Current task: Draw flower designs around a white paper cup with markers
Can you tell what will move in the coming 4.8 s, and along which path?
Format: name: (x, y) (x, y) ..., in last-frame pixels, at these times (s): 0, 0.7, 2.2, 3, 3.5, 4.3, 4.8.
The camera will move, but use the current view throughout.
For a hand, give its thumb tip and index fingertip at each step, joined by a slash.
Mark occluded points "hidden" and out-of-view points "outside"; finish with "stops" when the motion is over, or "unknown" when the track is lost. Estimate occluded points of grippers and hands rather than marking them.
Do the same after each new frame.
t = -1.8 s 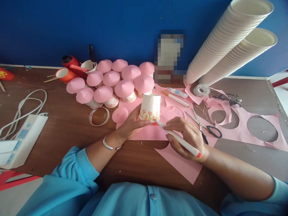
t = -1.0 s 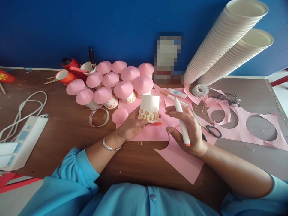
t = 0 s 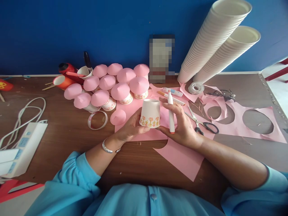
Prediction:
white paper cup with flower drawings: (150, 113) (145, 110) (149, 112) (150, 112) (149, 112) (146, 110) (146, 110)
white marker with red end: (171, 112) (181, 121) (171, 138) (171, 138) (170, 138) (173, 135) (173, 135)
left hand: (151, 128)/(154, 110) (148, 123)/(149, 106) (156, 125)/(152, 107) (156, 125)/(152, 106) (156, 125)/(152, 105) (151, 123)/(150, 103) (152, 124)/(151, 102)
right hand: (155, 126)/(161, 105) (175, 127)/(166, 109) (160, 132)/(158, 132) (160, 131)/(158, 131) (160, 131)/(158, 132) (163, 129)/(162, 129) (163, 129)/(161, 129)

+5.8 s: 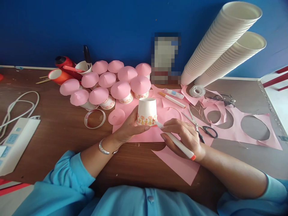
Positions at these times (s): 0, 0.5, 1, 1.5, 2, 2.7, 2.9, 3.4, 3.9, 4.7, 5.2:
white marker with red end: (175, 140) (177, 142) (175, 144) (173, 143) (172, 142) (175, 144) (176, 143) (177, 118) (175, 123) (180, 146) (178, 144)
left hand: (152, 126)/(151, 104) (151, 124)/(150, 107) (154, 127)/(149, 106) (157, 127)/(151, 107) (157, 128)/(151, 107) (155, 127)/(150, 107) (154, 126)/(150, 106) (150, 130)/(157, 112) (156, 132)/(157, 114) (152, 127)/(152, 111) (153, 128)/(152, 113)
right hand: (163, 132)/(162, 133) (165, 134)/(163, 134) (162, 135)/(161, 136) (161, 135)/(160, 135) (160, 134)/(159, 134) (163, 136)/(161, 136) (164, 137)/(160, 131) (156, 131)/(166, 106) (159, 132)/(165, 109) (167, 136)/(163, 136) (166, 135)/(161, 134)

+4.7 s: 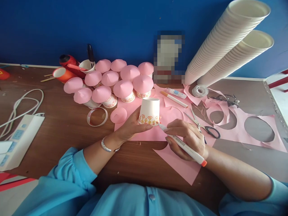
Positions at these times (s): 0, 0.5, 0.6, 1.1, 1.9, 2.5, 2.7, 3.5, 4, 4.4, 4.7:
white marker with red end: (182, 145) (180, 143) (180, 143) (180, 142) (182, 144) (186, 139) (186, 138) stops
left hand: (154, 126)/(154, 110) (155, 127)/(154, 112) (155, 127)/(154, 112) (154, 128)/(155, 112) (154, 127)/(155, 111) (149, 121)/(154, 110) stops
right hand: (169, 135)/(165, 135) (168, 134)/(163, 133) (167, 134)/(163, 133) (166, 134)/(163, 133) (168, 136)/(162, 134) (174, 137)/(166, 120) (171, 132)/(170, 126) (171, 133)/(169, 130) (170, 133)/(167, 129) stops

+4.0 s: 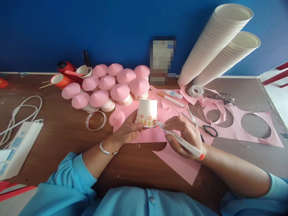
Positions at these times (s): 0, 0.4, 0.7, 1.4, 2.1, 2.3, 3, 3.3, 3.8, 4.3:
white marker with red end: (180, 140) (179, 140) (179, 139) (180, 123) (171, 119) (169, 120) (179, 140) stops
left hand: (146, 123)/(151, 113) (146, 124)/(152, 109) (146, 124)/(152, 110) (145, 123)/(151, 110) (157, 137)/(153, 106) (157, 133)/(155, 111) (151, 128)/(151, 109) (151, 127)/(150, 109) (151, 128)/(151, 109) (151, 128)/(150, 112)
right hand: (167, 134)/(163, 131) (166, 134)/(163, 131) (166, 133)/(162, 130) (162, 134)/(166, 114) (156, 129)/(161, 110) (156, 130)/(158, 110) (167, 137)/(162, 130) (168, 135)/(163, 133) stops

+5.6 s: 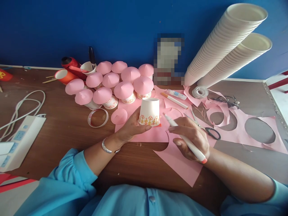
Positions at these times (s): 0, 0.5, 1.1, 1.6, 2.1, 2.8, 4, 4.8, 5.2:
white paper cup with flower drawings: (149, 112) (154, 116) (151, 113) stops
white marker with red end: (185, 139) (176, 117) (182, 125) (181, 138) (178, 141) (177, 141) (179, 140) stops
left hand: (154, 127)/(155, 107) (151, 128)/(160, 114) (154, 127)/(155, 111) (153, 125)/(154, 111) (154, 126)/(154, 109) (154, 127)/(153, 111) (152, 125)/(154, 109) (150, 122)/(155, 110) (151, 123)/(155, 111)
right hand: (173, 138)/(167, 130) (158, 132)/(165, 110) (168, 130)/(171, 113) (173, 144)/(164, 123) (170, 138)/(163, 132) (168, 136)/(162, 132) (171, 139)/(164, 130) (169, 136)/(163, 128) (168, 136)/(162, 129)

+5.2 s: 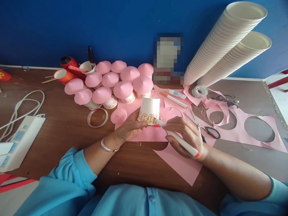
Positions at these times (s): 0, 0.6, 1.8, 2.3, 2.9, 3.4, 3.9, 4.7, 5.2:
white paper cup with flower drawings: (149, 112) (149, 112) (154, 116) (151, 115) (148, 111) stops
white marker with red end: (178, 138) (178, 138) (178, 117) (175, 116) (181, 142) (179, 139) stops
left hand: (150, 122)/(155, 111) (149, 122)/(155, 111) (149, 129)/(158, 112) (157, 131)/(157, 109) (153, 126)/(152, 108) stops
right hand: (168, 135)/(162, 129) (168, 133)/(163, 129) (159, 129)/(167, 110) (159, 128)/(165, 109) (171, 140)/(164, 126) (169, 135)/(163, 127) stops

